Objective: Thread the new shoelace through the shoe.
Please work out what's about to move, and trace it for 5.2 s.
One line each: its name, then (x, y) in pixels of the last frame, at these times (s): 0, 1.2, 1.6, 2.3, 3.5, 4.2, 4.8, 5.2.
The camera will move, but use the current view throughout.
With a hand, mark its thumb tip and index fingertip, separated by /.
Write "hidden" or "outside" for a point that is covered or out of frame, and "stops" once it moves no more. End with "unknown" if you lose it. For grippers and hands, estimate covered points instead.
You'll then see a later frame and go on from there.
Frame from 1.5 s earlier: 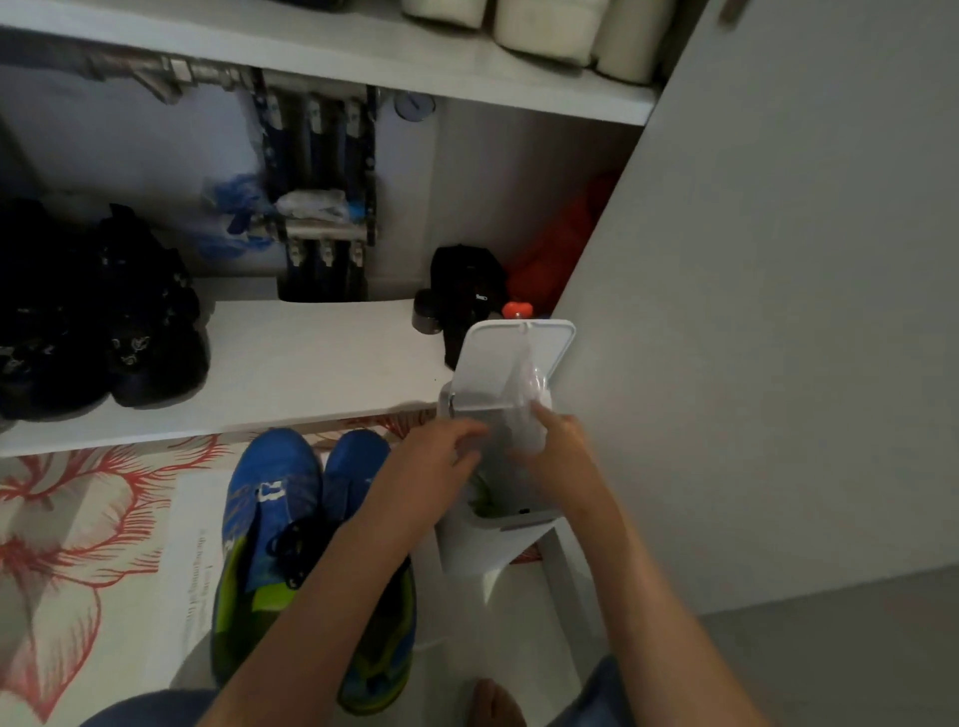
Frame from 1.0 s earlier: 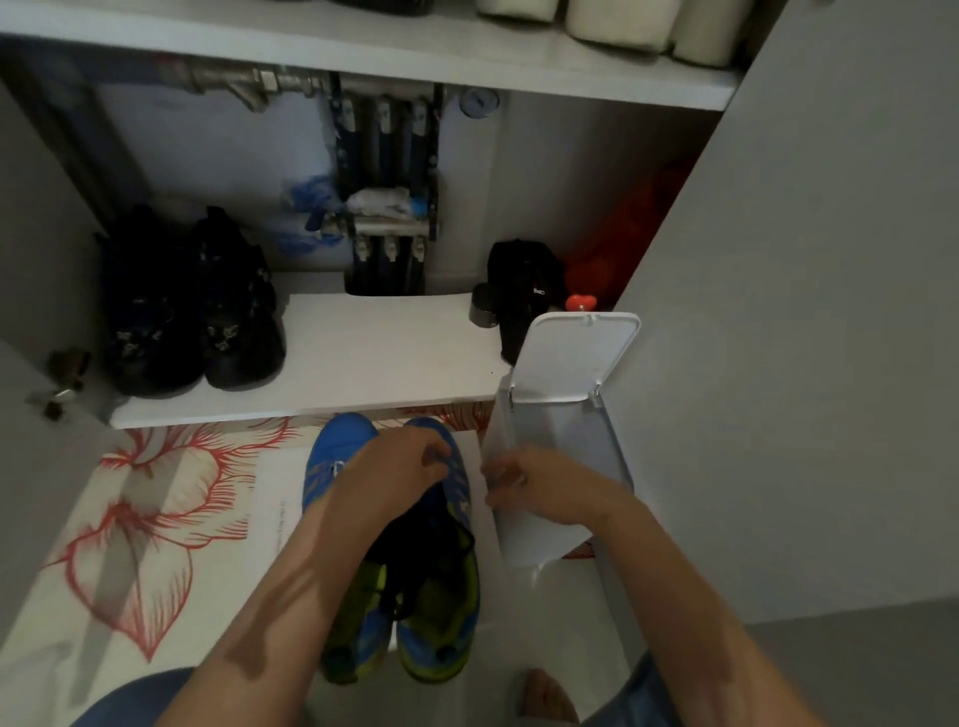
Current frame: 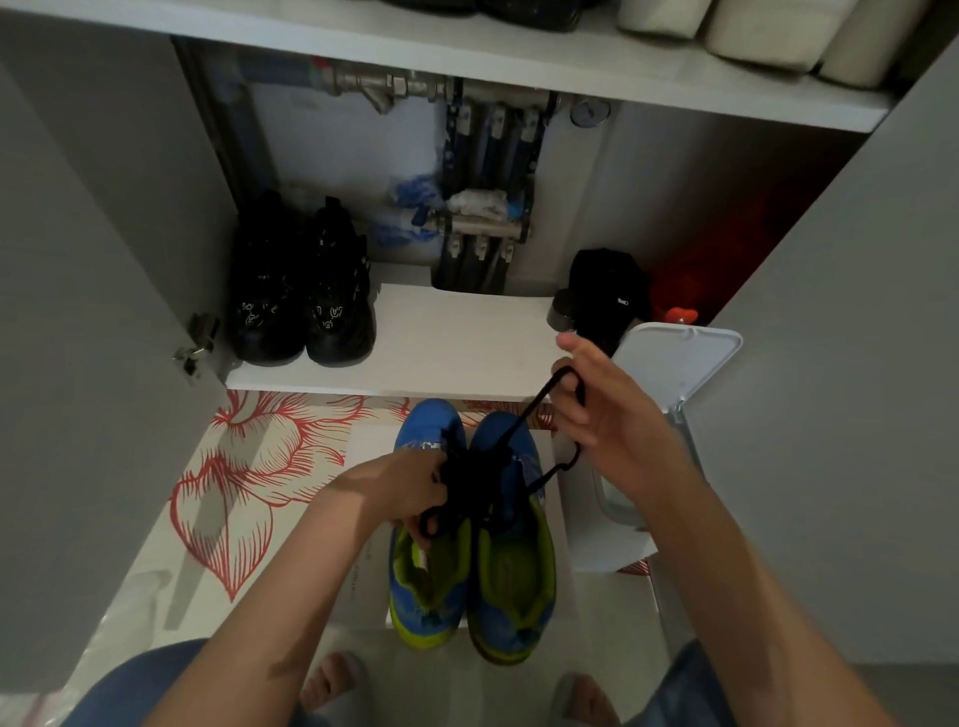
black shoelace: (453, 483) (408, 432) (448, 447) (493, 393) (390, 379) (384, 389) (381, 404) (398, 418)
black shoelace: (532, 420) (484, 473) (507, 419) (489, 456) (489, 456) (536, 417) (519, 424) (508, 428)
left hand: (442, 484)/(446, 491) (406, 355)/(419, 376) (475, 438)/(460, 455) (472, 369)/(482, 396) (396, 349)/(406, 371) (416, 354)/(421, 381) (418, 360)/(428, 390) (428, 369)/(433, 397)
right hand: (571, 360)/(549, 344) (479, 484)/(489, 479) (524, 398)/(515, 381) (531, 358)/(515, 347) (505, 413)/(479, 371) (527, 381)/(511, 378) (409, 469)/(432, 454) (505, 381)/(494, 396)

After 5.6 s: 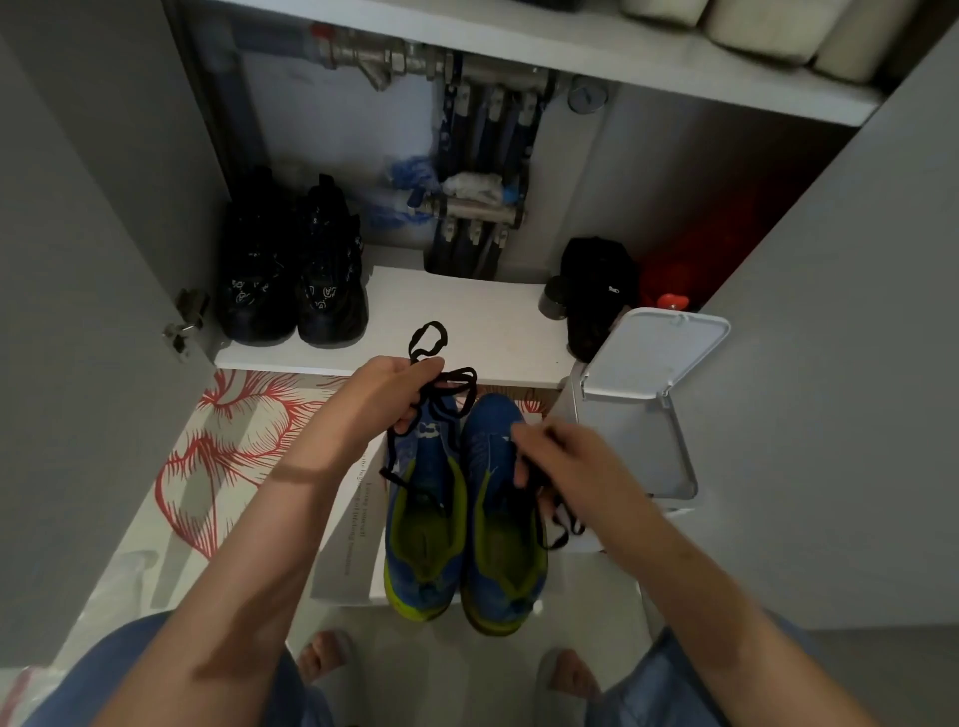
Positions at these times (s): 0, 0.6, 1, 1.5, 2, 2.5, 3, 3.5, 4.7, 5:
black shoelace: (435, 384) (456, 353) (524, 376) (468, 431) (451, 404) (457, 403) (462, 439) (463, 461) (456, 485) (457, 479)
black shoelace: (554, 507) (513, 543) stops
left hand: (440, 358)/(436, 383) (478, 350)/(476, 359) (482, 461)/(467, 469) (434, 441)/(418, 435) (456, 386)/(451, 380) (440, 396)/(436, 396) (434, 413)/(425, 417) (446, 438)/(440, 425) (419, 432)/(429, 414) (428, 418)/(424, 415)
right hand: (513, 426)/(511, 457) (456, 445)/(449, 417) (558, 349)/(544, 328) (479, 400)/(470, 382) (463, 366)/(456, 357) (461, 392)/(455, 373) (461, 400)/(460, 399) (458, 417)/(453, 416) (433, 436)/(455, 434) (441, 436)/(451, 430)

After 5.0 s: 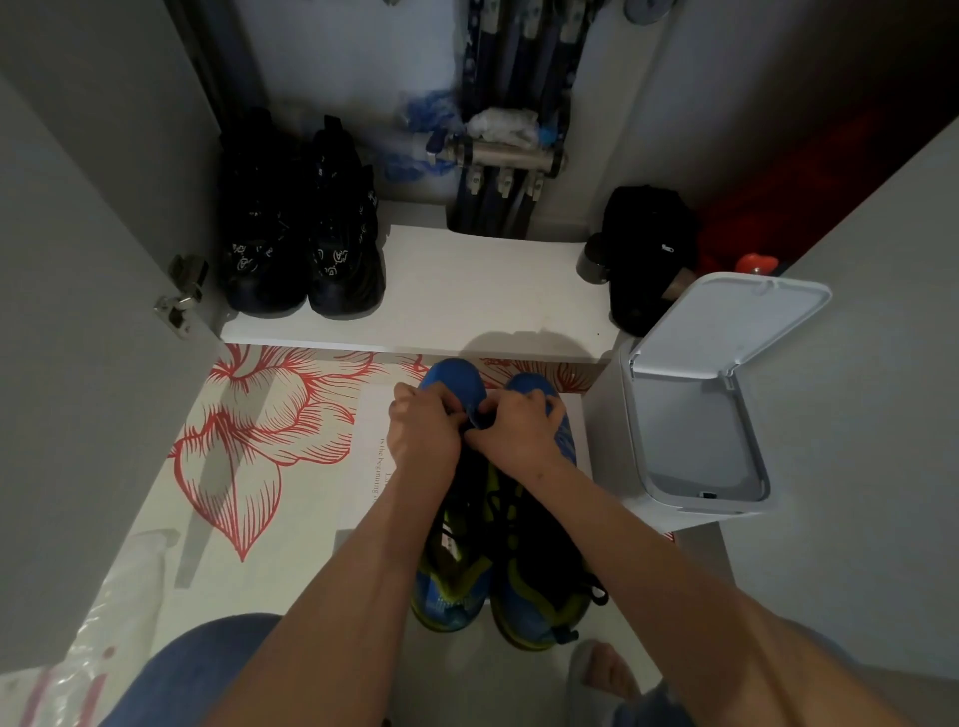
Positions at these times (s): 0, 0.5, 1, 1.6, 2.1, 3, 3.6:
black shoelace: (487, 472) (463, 409) (435, 367) (488, 394) (446, 432) stops
left hand: (454, 404)/(448, 400) (423, 398)/(428, 381) (453, 421)/(416, 404) (420, 406)/(415, 403) (419, 409)/(419, 404) (420, 405)/(418, 399) (421, 411)/(425, 404)
right hand: (469, 424)/(480, 416) (458, 406)/(458, 392) (402, 295)/(408, 303) (480, 316)/(471, 319) (445, 414)/(443, 417) (455, 413)/(443, 414) (453, 415)/(444, 418)

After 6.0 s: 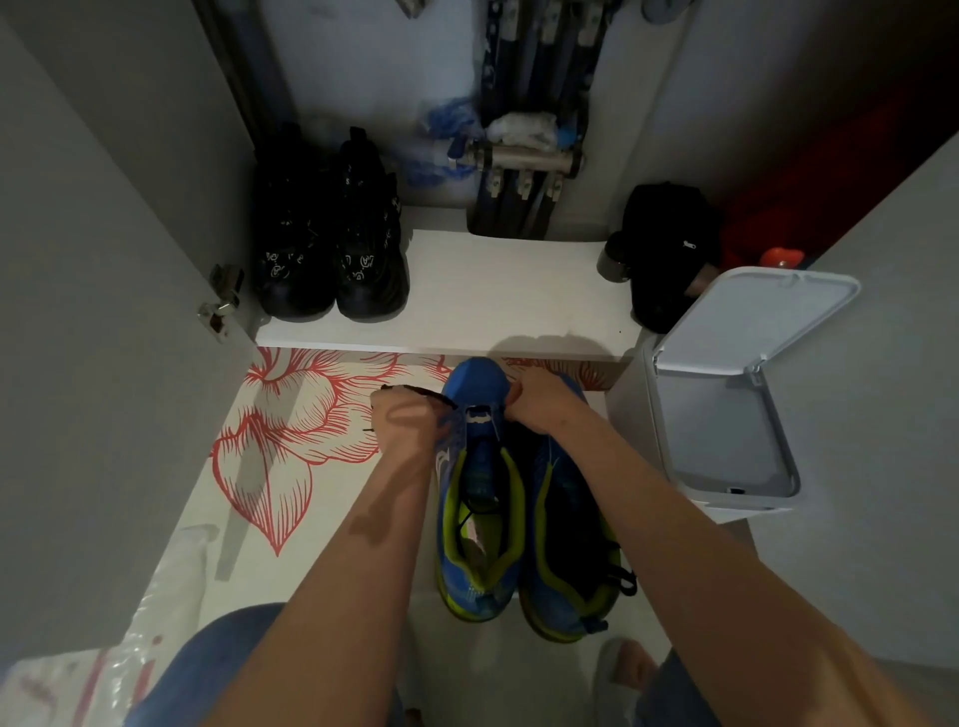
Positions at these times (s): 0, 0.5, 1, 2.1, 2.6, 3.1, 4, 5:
right hand: (510, 408)/(516, 408) (508, 396)/(506, 401) (515, 404)/(509, 400) (512, 398)/(509, 397) (517, 401)/(502, 401) (504, 393)/(508, 399) (505, 401)/(507, 404) (505, 378)/(504, 376)

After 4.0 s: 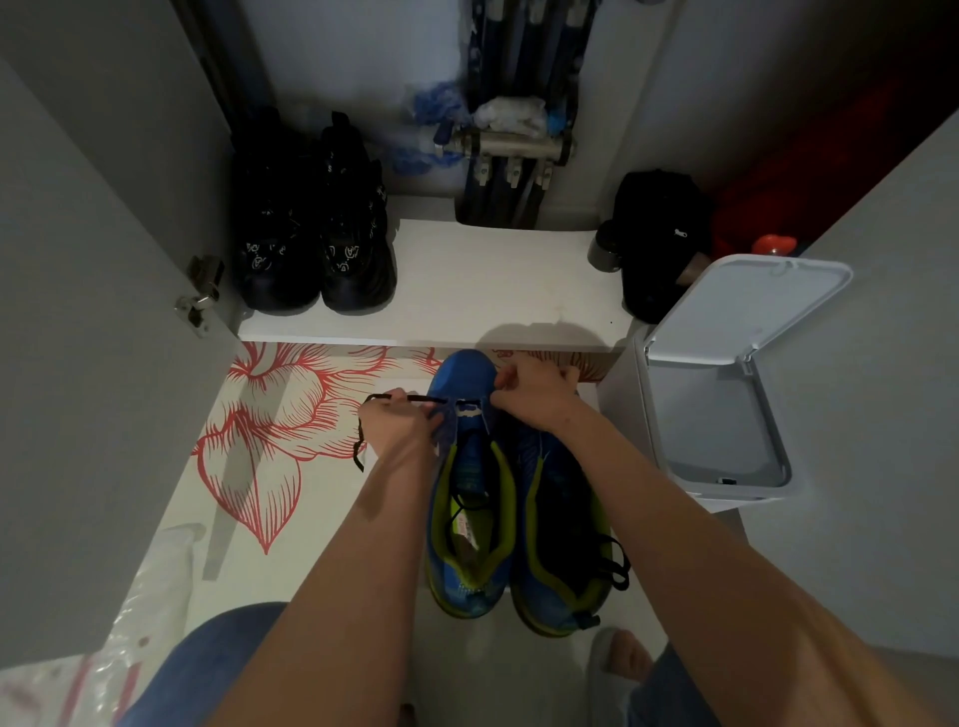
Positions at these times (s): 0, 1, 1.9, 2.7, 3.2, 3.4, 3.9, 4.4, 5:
black shoelace: (417, 399) (428, 394) (538, 297) (540, 242) (531, 251) (493, 306) (468, 390) (449, 378) (450, 369)
left hand: (397, 393)/(410, 392) (407, 380)/(418, 385) (505, 280)/(525, 302) (468, 243)/(489, 243) (437, 234)/(451, 233) (415, 286)/(411, 287) (449, 402)/(429, 407) (419, 388)/(430, 402) (425, 371)/(406, 373)
right hand: (495, 394)/(497, 397) (494, 371)/(493, 369) (529, 270)/(516, 269) (660, 198)/(639, 206) (604, 235)/(597, 245) (546, 322)/(544, 320) (475, 399)/(483, 387) (466, 402)/(498, 417) (473, 401)/(494, 405)

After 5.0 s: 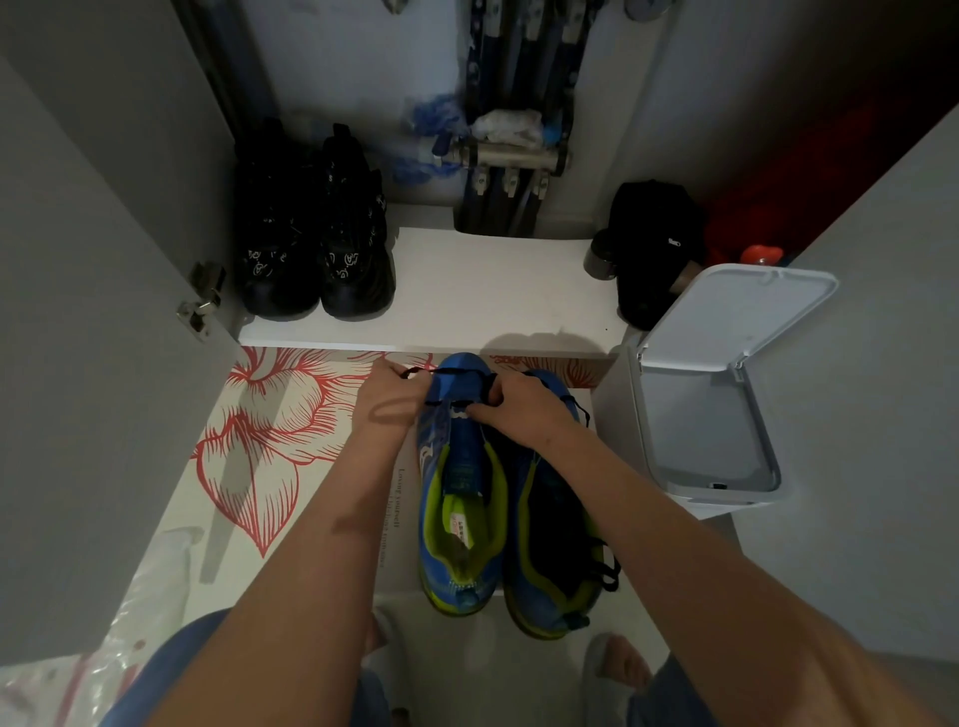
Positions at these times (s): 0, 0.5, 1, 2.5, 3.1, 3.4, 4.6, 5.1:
black shoelace: (447, 375) (454, 373) (454, 369) (509, 375) (515, 379) (513, 348) (530, 303) (527, 302)
left hand: (422, 376)/(403, 378) (433, 391)/(429, 399) (429, 393)/(413, 400) (504, 330)/(529, 256) (538, 347)/(539, 277) (492, 304)/(508, 306) (524, 281)/(535, 278) (527, 279)/(540, 270)
right hand: (468, 406)/(489, 410) (466, 401)/(462, 395) (460, 395)/(458, 395) (506, 324)/(493, 306) (496, 327)/(507, 320) (588, 363)/(578, 361) (541, 288)/(550, 273) (563, 266)/(561, 252)

